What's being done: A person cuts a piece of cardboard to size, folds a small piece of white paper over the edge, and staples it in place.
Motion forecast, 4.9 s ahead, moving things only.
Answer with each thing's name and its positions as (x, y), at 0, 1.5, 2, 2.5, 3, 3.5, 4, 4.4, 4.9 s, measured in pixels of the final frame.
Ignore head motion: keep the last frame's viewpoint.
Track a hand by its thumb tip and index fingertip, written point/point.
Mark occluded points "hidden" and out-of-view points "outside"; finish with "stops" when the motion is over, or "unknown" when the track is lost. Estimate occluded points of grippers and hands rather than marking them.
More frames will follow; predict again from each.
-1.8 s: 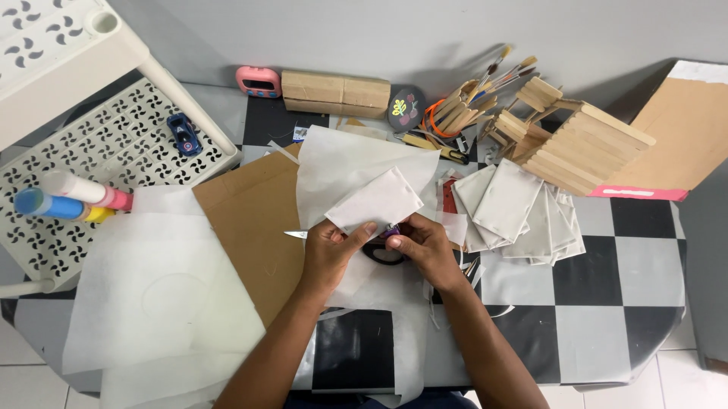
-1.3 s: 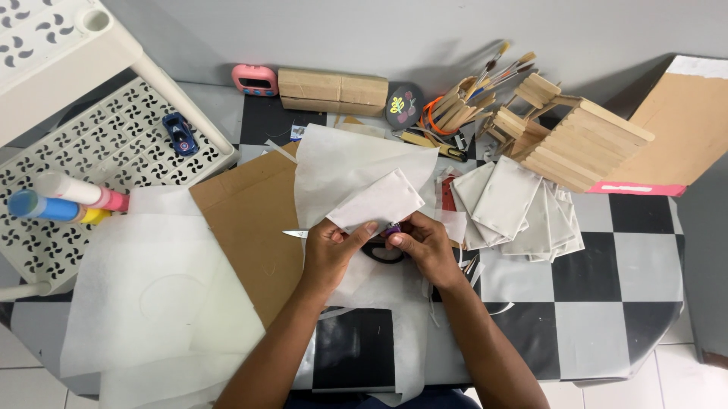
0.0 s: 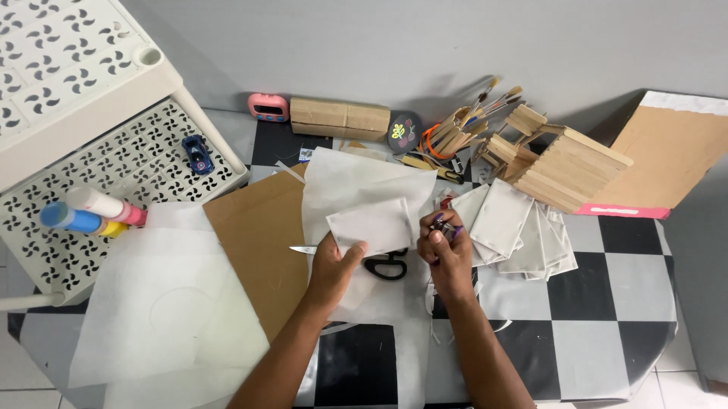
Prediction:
small white paper-wrapped cardboard panel: (370, 228) (376, 238) (376, 214) (367, 212) (379, 220) stops
small purple stapler: (444, 228) (416, 250) (412, 241) (409, 238) (391, 248) stops
left hand: (367, 241)/(366, 236) (371, 237)/(368, 241) (384, 236)/(375, 231) (375, 235)/(362, 226) (384, 244)/(374, 232) (388, 249)/(378, 234) (386, 247)/(375, 233) stops
right hand: (433, 229)/(428, 221) (386, 245)/(399, 261) (386, 227)/(394, 254) (377, 238)/(385, 239) (388, 251)/(385, 243) (387, 257)/(385, 243) (386, 258)/(386, 242) (385, 257)/(385, 244) (388, 250)/(384, 249)

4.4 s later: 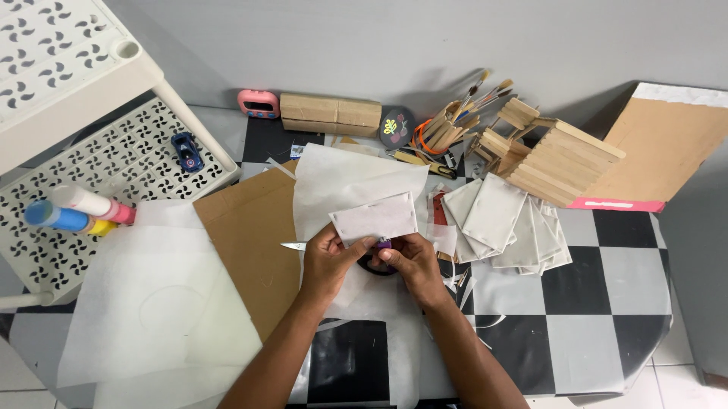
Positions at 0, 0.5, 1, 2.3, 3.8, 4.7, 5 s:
small white paper-wrapped cardboard panel: (374, 219) (374, 217) (375, 217) (367, 245) (485, 214) stops
small purple stapler: (383, 245) (385, 242) (428, 234) (424, 265) (397, 273) (406, 272) (423, 265)
black-handled scissors: (357, 257) (357, 257) (357, 257) (357, 257) (360, 251) (385, 249) (418, 254)
large brown cardboard sheet: (255, 240) (255, 240) (255, 240) (255, 240) (255, 240) (296, 242) (392, 239)
white paper sheet with cut-out edge: (358, 211) (358, 211) (358, 211) (358, 211) (358, 211) (374, 225) (414, 204)
left hand: (376, 240)/(366, 228) (373, 242)/(364, 228) (363, 234)/(358, 223) (357, 233)/(354, 200) (269, 264)/(230, 234) (320, 285)/(289, 233) (409, 334)/(410, 275)
right hand: (377, 250)/(377, 238) (380, 244)/(376, 243) (399, 233)/(410, 231) (412, 241)/(403, 245) (369, 279)/(385, 240) (379, 270)/(396, 240) (416, 265)/(416, 247)

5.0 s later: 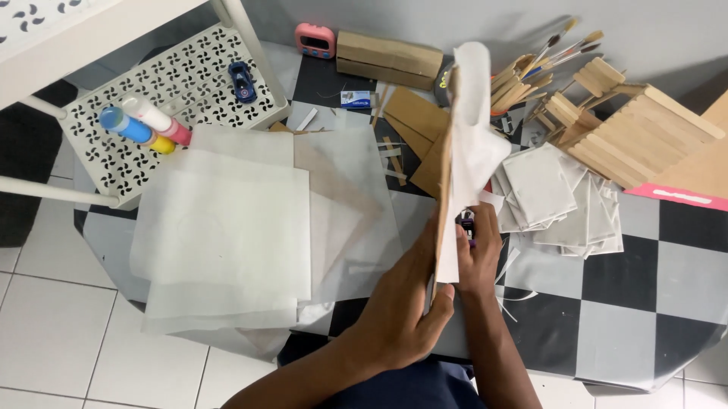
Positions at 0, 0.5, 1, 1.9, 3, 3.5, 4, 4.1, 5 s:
small white paper-wrapped cardboard panel: (538, 184) (538, 184) (538, 184) (538, 184) (538, 184) (538, 184) (538, 184) (538, 184) (572, 190)
small purple stapler: (466, 226) (467, 224) (455, 226) (437, 240) (415, 253) (421, 247) (432, 247) stops
black-handled scissors: (461, 216) (458, 209) (435, 190) (432, 212) (478, 184) stops
large brown cardboard sheet: (445, 187) (432, 190) (195, 142) (307, 130) (335, 127) (343, 125) (372, 139) (377, 139) (366, 131)
white paper sheet with cut-out edge: (470, 159) (470, 156) (452, 157) stops
left hand: (449, 283)/(459, 226) (415, 292)/(424, 251) (246, 307)/(220, 292) (276, 225)/(265, 183) (304, 213)/(295, 180) (310, 211)/(303, 181) (340, 219)/(335, 185) (350, 226)/(347, 193) (336, 216)/(327, 183)
right hand: (459, 224)/(460, 209) (463, 226)/(460, 200) (435, 220)/(441, 198) (409, 232)/(436, 201) (383, 255)/(398, 224) (388, 260)/(403, 228) (446, 226)/(459, 226) (454, 224)/(463, 226) (593, 203)/(599, 206)

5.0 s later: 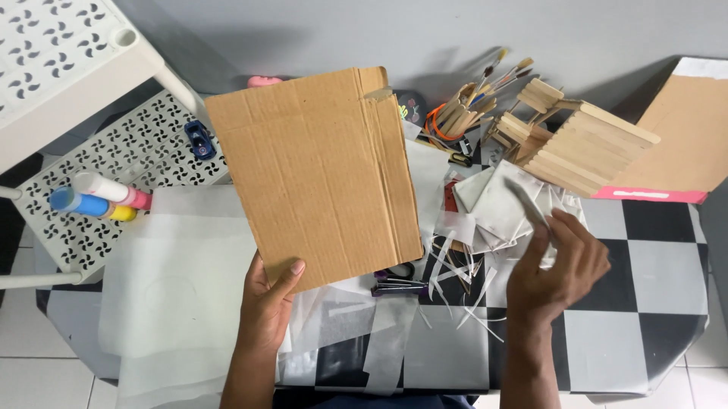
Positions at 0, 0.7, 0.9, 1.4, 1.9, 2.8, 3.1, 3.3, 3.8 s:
small white paper-wrapped cardboard panel: (528, 208) (409, 217) (417, 218) (414, 223) (379, 237) (363, 245) stops
large brown cardboard sheet: (320, 176) (343, 178) (353, 174) (362, 171) (402, 163) (387, 169) stops
left hand: (300, 264)/(290, 230) (309, 260)/(312, 230) (319, 257)/(322, 225) (326, 253)/(333, 229) (370, 252)/(379, 237) (356, 258)/(363, 240) (359, 261)/(361, 240) (358, 260)/(361, 235) (353, 259)/(357, 239)
right hand: (546, 222)/(552, 223) (424, 228)/(432, 223) (432, 228)/(440, 223) (436, 238)/(449, 232) (397, 246)/(411, 241) (360, 288)/(373, 243) stops

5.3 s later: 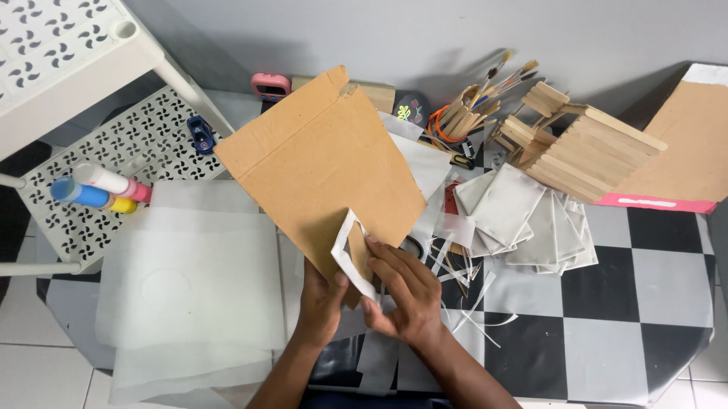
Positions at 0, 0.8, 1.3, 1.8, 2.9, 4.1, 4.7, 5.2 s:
small white paper-wrapped cardboard panel: (356, 254) (387, 238) (384, 227) (381, 224) (386, 220) (340, 212) (306, 223) (315, 225)
black-handled scissors: (409, 247) (409, 247) (409, 247) (409, 247) (409, 247) (409, 247) (385, 262) (404, 292)
large brown cardboard sheet: (324, 178) (333, 169) (328, 163) (321, 161) (328, 162) (276, 155) (238, 166) (250, 159)
left hand: (343, 273)/(335, 229) (361, 259)/(347, 242) (368, 254)/(342, 249) (370, 254)/(342, 242) (366, 254)/(351, 237) (329, 245)/(299, 230) (297, 256)/(268, 236) (300, 262)/(282, 236)
right hand: (362, 295)/(370, 262) (382, 256)/(410, 240) (379, 247)/(421, 206) (376, 245)/(411, 238) (385, 246)/(428, 224) (417, 255)/(419, 252) (425, 278)/(415, 245) (444, 338)/(429, 279)

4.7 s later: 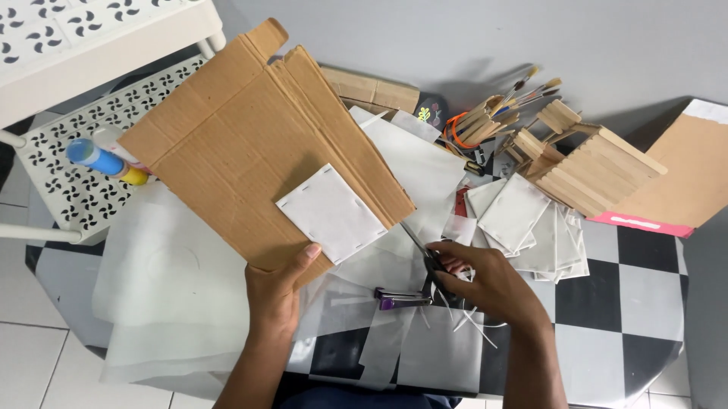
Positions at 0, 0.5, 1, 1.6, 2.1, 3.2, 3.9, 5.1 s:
small white paper-wrapped cardboard panel: (331, 214) (341, 217) (359, 227) (361, 227) (358, 226) (362, 207) stops
black-handled scissors: (427, 256) (448, 285) (442, 280) (444, 279) (440, 272) (401, 303) stops
large brown cardboard sheet: (270, 150) (284, 144) (299, 151) (305, 150) (300, 150) (295, 140) (298, 144) (302, 144)
left hand: (322, 245)/(291, 223) (326, 252)/(305, 225) (340, 261)/(321, 234) (342, 260)/(323, 234) (341, 259)/(322, 234) (347, 245)/(328, 229) stops
right hand: (439, 278)/(429, 246) (457, 336)/(442, 279) (453, 329)/(429, 271) (453, 327)/(430, 269) (446, 319)/(430, 268) (404, 355)/(395, 298) (406, 348)/(400, 298) (409, 328)/(402, 298)

